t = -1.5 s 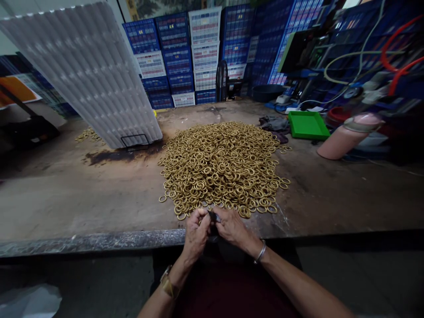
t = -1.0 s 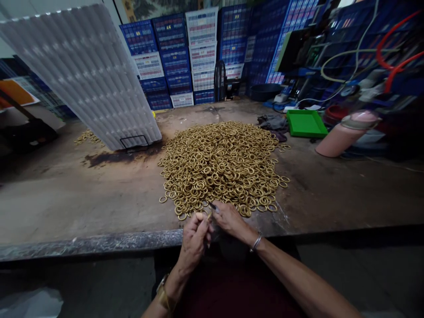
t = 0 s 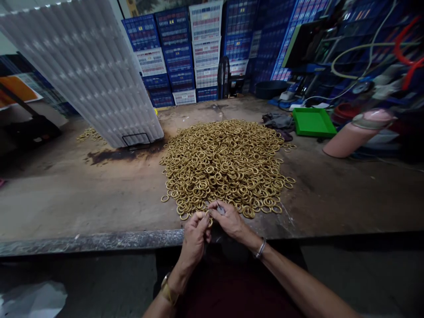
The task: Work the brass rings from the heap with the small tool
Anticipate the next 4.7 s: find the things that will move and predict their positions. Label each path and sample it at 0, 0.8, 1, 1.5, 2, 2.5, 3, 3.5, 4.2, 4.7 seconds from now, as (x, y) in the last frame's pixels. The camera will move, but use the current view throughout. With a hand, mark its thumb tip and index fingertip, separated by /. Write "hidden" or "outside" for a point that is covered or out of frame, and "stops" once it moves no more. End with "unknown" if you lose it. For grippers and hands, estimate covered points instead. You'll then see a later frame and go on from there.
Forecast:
small snips with dark blades: (221, 208) (221, 207) (222, 208) (214, 221) (214, 207) (215, 205) (230, 198) (227, 199) (230, 198) (231, 202)
bunch of brass rings: (209, 222) (208, 225) (209, 224) (208, 226) (202, 235) (199, 237) (207, 223) (211, 212) (219, 216) (219, 220)
left hand: (208, 215)/(208, 220) (209, 217)/(211, 222) (209, 216)/(210, 221) (208, 215)/(209, 221) (204, 222)/(206, 227) (203, 224)/(203, 220) (210, 211)/(209, 211) (212, 202)/(212, 208) (221, 208)/(221, 211) (220, 211)/(222, 215)
right hand: (210, 211)/(208, 211) (210, 209)/(213, 216) (212, 210)/(211, 216) (216, 223)/(212, 226) (219, 212)/(213, 207) (219, 208)/(215, 204) (221, 199)/(220, 202) (218, 202)/(216, 202) (220, 199)/(221, 204) (221, 204)/(221, 210)

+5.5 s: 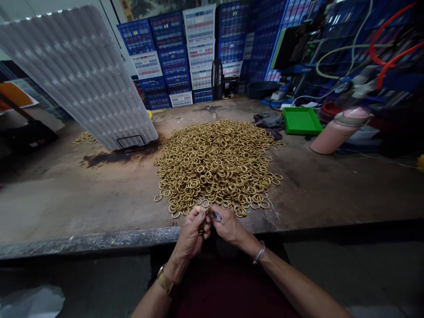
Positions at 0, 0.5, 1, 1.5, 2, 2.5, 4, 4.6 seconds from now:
small snips with dark blades: (217, 216) (212, 216) (220, 209) (215, 211) (220, 211) (222, 207) (212, 212) (213, 205)
bunch of brass rings: (202, 227) (202, 228) (183, 229) (189, 234) (201, 221) (199, 217) (203, 217) (199, 225)
left hand: (205, 211)/(205, 216) (204, 213)/(204, 218) (185, 214)/(187, 219) (190, 219)/(193, 221) (211, 215)/(211, 216) (206, 211)/(207, 215) (205, 213)/(205, 223) (200, 211)/(202, 218)
right hand: (212, 217)/(209, 221) (214, 219)/(208, 220) (215, 211)/(214, 208) (216, 215)/(213, 211) (217, 213)/(215, 213) (215, 208)/(212, 209) (215, 216)/(209, 217) (203, 210)/(206, 216)

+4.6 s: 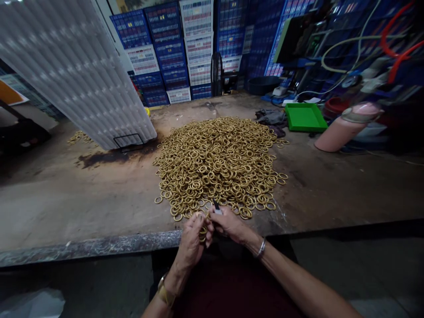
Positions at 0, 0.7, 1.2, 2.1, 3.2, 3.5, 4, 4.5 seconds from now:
small snips with dark blades: (217, 208) (219, 212) (220, 211) (211, 222) (203, 202) (213, 205) (220, 210) (219, 209)
bunch of brass rings: (203, 230) (205, 225) (208, 225) (205, 228) (191, 240) (194, 225) (197, 219) (202, 224)
left hand: (204, 215)/(206, 222) (205, 216)/(204, 220) (207, 217)/(209, 221) (206, 217)/(207, 223) (194, 224)/(194, 227) (199, 215)/(201, 216) (206, 214)/(208, 218) (208, 217)/(210, 222)
right hand: (207, 213)/(210, 220) (209, 212)/(210, 217) (209, 212)/(212, 217) (215, 223)/(212, 225) (210, 205)/(208, 202) (212, 207)/(210, 205) (210, 210)/(211, 213) (208, 210)/(211, 216)

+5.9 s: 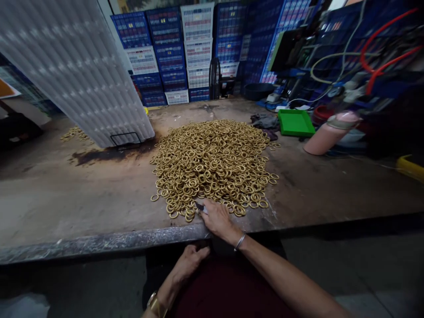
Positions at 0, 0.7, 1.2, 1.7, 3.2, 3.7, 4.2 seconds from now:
small snips with dark blades: (201, 208) (216, 214) (213, 208) (213, 214) (199, 199) (207, 202) (209, 204)
bunch of brass rings: hidden (204, 219) (202, 219) (202, 217) (186, 232) (194, 217) (195, 219)
left hand: (212, 250)/(213, 258) (201, 220)/(202, 223) (203, 217)/(205, 224) (200, 215)/(200, 223) (187, 217)/(189, 223) (199, 215)/(201, 211) (198, 215)/(199, 220)
right hand: (203, 211)/(202, 206) (209, 215)/(208, 217) (203, 212)/(205, 216) (207, 214)/(206, 219) (203, 203)/(201, 201) (200, 215)/(202, 213) (200, 208)/(203, 215)

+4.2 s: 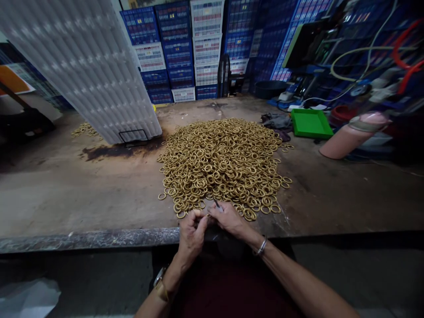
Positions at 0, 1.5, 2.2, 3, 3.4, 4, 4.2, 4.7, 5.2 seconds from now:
small snips with dark blades: (219, 206) (202, 201) (217, 208) (214, 215) (209, 220) (201, 199) (199, 197) (195, 199) (211, 199)
bunch of brass rings: (204, 221) (193, 236) (202, 218) (204, 220) (201, 223) (194, 239) (190, 239) (190, 239) (193, 218)
left hand: (207, 217)/(208, 222) (195, 219)/(199, 220) (203, 215)/(206, 218) (204, 215)/(205, 222) (203, 215)/(204, 223) (196, 222)/(198, 229) (192, 221)/(196, 222) (193, 219)/(196, 227) (198, 211)/(199, 208)
right hand: (209, 210)/(212, 217) (207, 204)/(205, 200) (206, 211)/(209, 213) (211, 217)/(211, 222) (211, 223)/(208, 225) (199, 201)/(199, 197) (199, 199)/(198, 197) (198, 202)/(195, 200) (205, 200)/(203, 202)

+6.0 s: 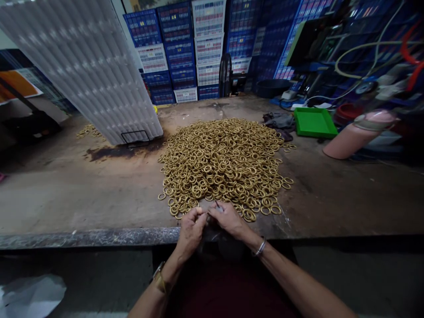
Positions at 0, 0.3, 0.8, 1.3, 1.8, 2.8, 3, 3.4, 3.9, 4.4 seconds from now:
small snips with dark blades: (219, 206) (223, 205) (213, 219) (219, 191) (222, 196) (219, 207) (221, 212) (212, 222) (203, 208) (217, 203)
bunch of brass rings: (202, 219) (207, 222) (205, 223) (204, 232) (200, 227) (204, 224) (204, 222) (203, 226) (187, 237) (190, 232)
left hand: (208, 213)/(210, 219) (208, 214)/(212, 220) (207, 214)/(207, 223) (206, 217)/(207, 223) (203, 212)/(204, 217) (207, 216)/(208, 225) (204, 214)/(206, 222) (204, 217)/(205, 227) (188, 221)/(191, 225) (194, 218)/(194, 221)
right hand: (209, 209)/(211, 215) (212, 208)/(213, 215) (216, 222)/(211, 224) (221, 196)/(220, 193) (221, 198)/(218, 199) (210, 211)/(212, 216) (213, 213)/(213, 218) (215, 222)/(210, 222) (204, 210)/(202, 207) (209, 210)/(209, 209)

